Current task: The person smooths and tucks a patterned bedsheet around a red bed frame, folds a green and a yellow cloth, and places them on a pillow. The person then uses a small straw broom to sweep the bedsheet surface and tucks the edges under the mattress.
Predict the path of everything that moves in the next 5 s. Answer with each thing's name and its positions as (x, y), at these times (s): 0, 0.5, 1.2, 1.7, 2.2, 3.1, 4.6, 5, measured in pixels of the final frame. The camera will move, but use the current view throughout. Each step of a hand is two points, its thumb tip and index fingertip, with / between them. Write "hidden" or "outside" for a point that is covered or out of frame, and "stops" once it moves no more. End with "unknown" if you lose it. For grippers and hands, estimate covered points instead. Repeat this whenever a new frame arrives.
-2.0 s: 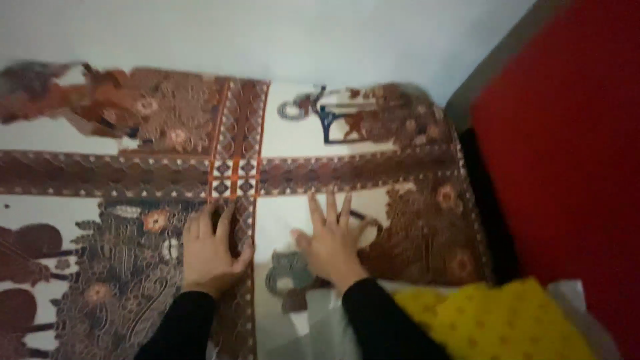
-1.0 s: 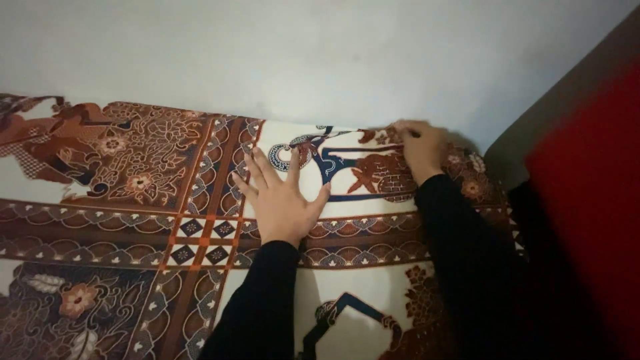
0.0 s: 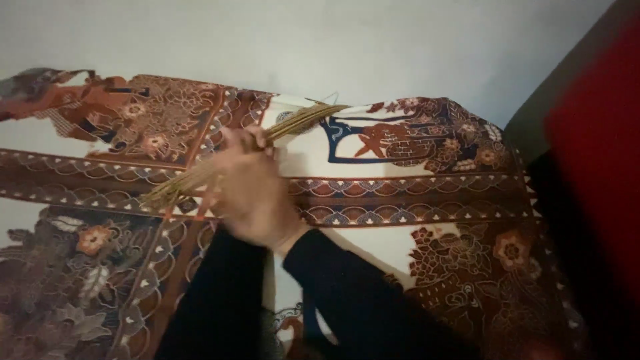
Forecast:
small straw broom: (245, 150) (277, 169) (215, 262) (188, 268) outside outside outside outside
left hand: (225, 139)/(248, 157) (202, 267)/(180, 242) (152, 299)/(95, 256) outside outside outside outside outside
right hand: (206, 184)/(207, 183) (273, 159)/(273, 157) (137, 276)/(210, 253) outside outside outside outside outside

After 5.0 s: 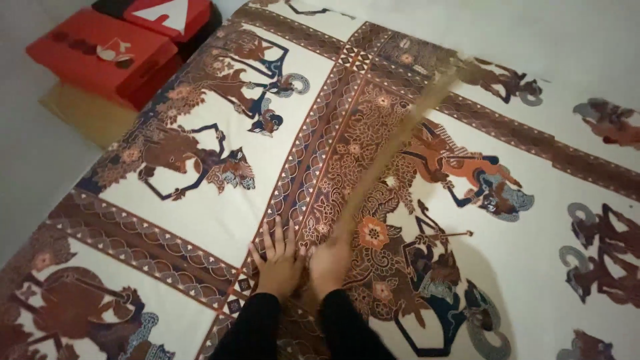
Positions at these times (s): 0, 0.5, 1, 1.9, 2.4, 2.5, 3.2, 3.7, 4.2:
small straw broom: (380, 165) (620, 246) (532, 292) outside outside outside outside outside outside
left hand: (302, 250)/(292, 222) (342, 281)/(330, 243) (405, 359)/(390, 314) outside outside outside outside outside outside
right hand: (326, 240)/(340, 222) (562, 355)/(567, 347) outside outside outside outside outside outside outside

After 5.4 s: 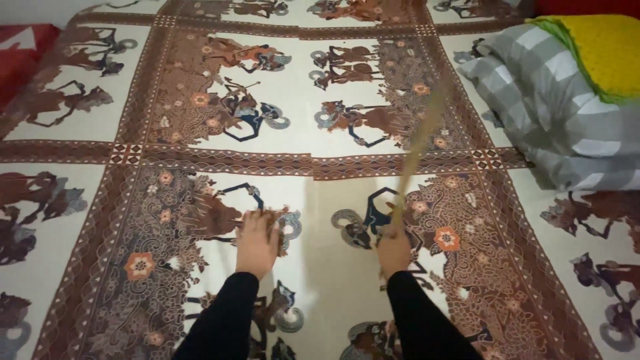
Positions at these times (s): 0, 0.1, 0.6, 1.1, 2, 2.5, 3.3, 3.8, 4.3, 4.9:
small straw broom: (412, 160) (385, 169) (321, 184) (199, 180) (54, 323) outside outside outside outside (62, 340)
left hand: (277, 225)/(270, 217) (261, 225)/(254, 218) (132, 267)/(131, 260) (29, 303)/(31, 293) outside/(46, 358) outside outside outside outside outside
right hand: (375, 239)/(382, 222) (358, 241)/(361, 237) (282, 256)/(292, 247) (188, 259)/(188, 255) outside outside outside outside outside outside

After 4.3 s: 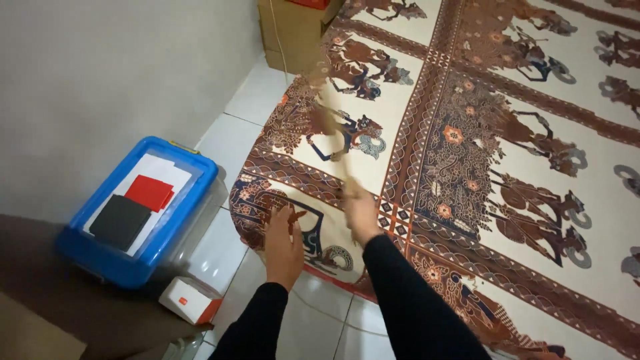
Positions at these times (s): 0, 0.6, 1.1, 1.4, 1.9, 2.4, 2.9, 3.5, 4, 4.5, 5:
small straw broom: (336, 145) (398, 159) (527, 209) outside outside outside outside outside outside outside outside
left hand: (295, 224)/(290, 210) (363, 217)/(357, 201) (528, 265)/(523, 247) (606, 294)/(600, 275) outside outside outside outside outside outside outside
right hand: (348, 201)/(346, 191) (436, 266)/(434, 268) (562, 342)/(562, 324) outside outside outside outside outside outside outside outside

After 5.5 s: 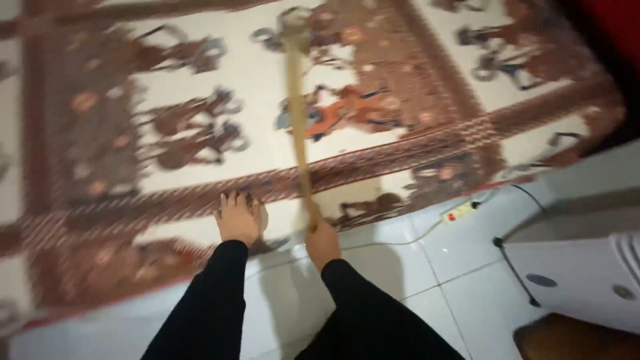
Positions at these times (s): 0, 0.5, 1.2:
small straw broom: (298, 130) (210, 172) (59, 253)
left hand: (258, 200)/(246, 194) (150, 281)/(142, 275) (114, 305)/(109, 297)
right hand: (315, 223)/(314, 212) (239, 253)/(246, 243) (196, 278)/(200, 268)

